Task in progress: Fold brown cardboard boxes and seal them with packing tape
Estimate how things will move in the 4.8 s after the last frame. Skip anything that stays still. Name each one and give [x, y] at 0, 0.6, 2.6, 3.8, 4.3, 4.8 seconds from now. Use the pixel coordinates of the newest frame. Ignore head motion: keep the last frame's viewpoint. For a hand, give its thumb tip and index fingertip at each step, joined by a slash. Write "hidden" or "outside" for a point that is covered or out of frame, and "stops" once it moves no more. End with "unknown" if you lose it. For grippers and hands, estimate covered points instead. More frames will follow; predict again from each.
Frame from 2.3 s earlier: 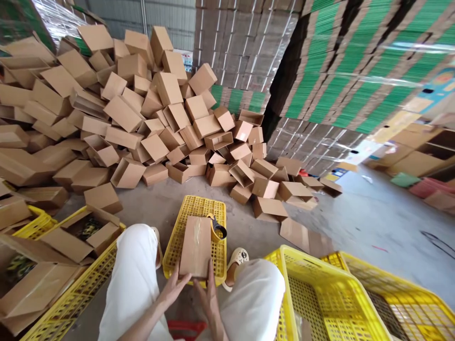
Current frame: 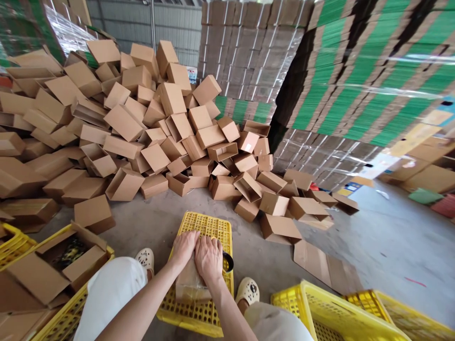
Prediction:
taped brown cardboard box: [193, 271] [192, 273] [195, 272] hidden [190, 295] [191, 279]
left hand: [197, 232]/[196, 239] [192, 232]/[192, 239] [196, 239]/[199, 231] unknown

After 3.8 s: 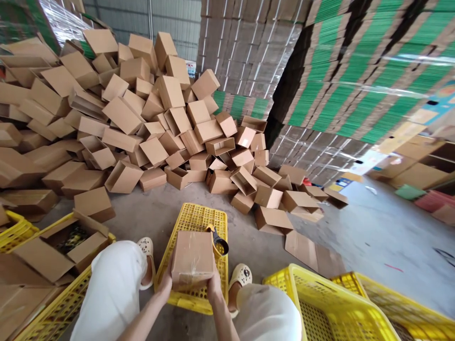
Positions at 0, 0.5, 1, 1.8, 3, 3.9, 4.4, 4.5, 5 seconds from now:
taped brown cardboard box: hidden [190, 271] [190, 260] [191, 252] [190, 261] [191, 251] [191, 252] [190, 253] [189, 267]

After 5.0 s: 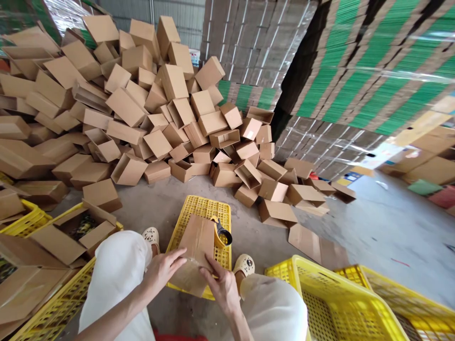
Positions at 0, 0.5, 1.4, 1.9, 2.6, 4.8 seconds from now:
taped brown cardboard box: [195, 254] [196, 235] [198, 235] [200, 233] [201, 231] [200, 229]
left hand: [183, 257]/[188, 248] [194, 216]/[198, 208] [196, 211]/[199, 204] [199, 227]/[197, 212] [200, 224]/[204, 213] [195, 226]/[188, 212]
right hand: [204, 268]/[205, 255] [201, 216]/[198, 210] [202, 220]/[200, 210] [206, 238]/[204, 225] [207, 224]/[205, 216] [202, 236]/[213, 215]

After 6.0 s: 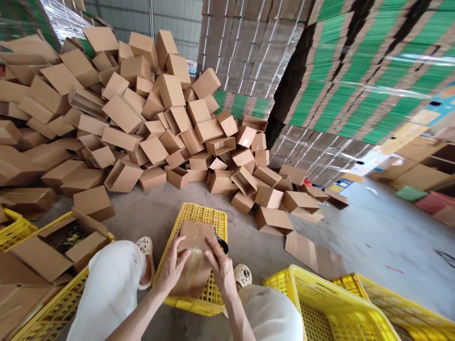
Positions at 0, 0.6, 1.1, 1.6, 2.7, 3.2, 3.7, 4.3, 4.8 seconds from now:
taped brown cardboard box: [193, 258] [191, 258] [191, 254] [192, 247] [187, 257] [189, 250] [188, 251] [191, 246] [186, 260]
left hand: [185, 250]/[184, 237] [187, 249]/[188, 241] [180, 256]/[179, 245] [182, 257]/[179, 248] [179, 287]/[172, 268] unknown
right hand: [207, 252]/[207, 238] [201, 256]/[201, 240] [203, 243]/[204, 231] [200, 243]/[215, 224] [195, 291]/[201, 270] [190, 276]/[207, 254] [190, 249]/[209, 230] [192, 222]/[200, 213] [193, 218]/[195, 225]

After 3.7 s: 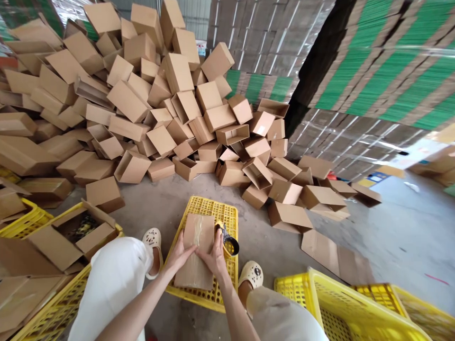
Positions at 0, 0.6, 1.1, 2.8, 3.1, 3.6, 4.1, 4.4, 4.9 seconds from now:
taped brown cardboard box: [196, 250] [199, 245] [193, 260] [188, 271] stops
left hand: [195, 242]/[184, 226] [202, 216]/[198, 207] [196, 217]/[194, 223] [181, 270]/[175, 249] [177, 281]/[173, 255] [179, 278]/[176, 251] [183, 265]/[180, 242] [179, 287]/[179, 258] [183, 274]/[184, 248]
right hand: [198, 248]/[219, 229] [201, 219]/[209, 209] [202, 215]/[204, 222] [182, 308]/[205, 266] stops

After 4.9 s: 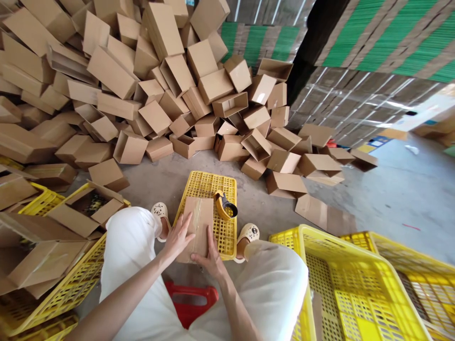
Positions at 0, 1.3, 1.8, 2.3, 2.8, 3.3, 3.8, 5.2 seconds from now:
left hand: [191, 233]/[190, 213] [189, 221]/[192, 212] [195, 197]/[195, 199] [192, 203]/[195, 196] [197, 197]/[195, 198] [198, 216]/[199, 202] [198, 221]/[202, 216] [200, 224]/[203, 210]
right hand: [192, 256]/[210, 226] [203, 242]/[209, 226] stops

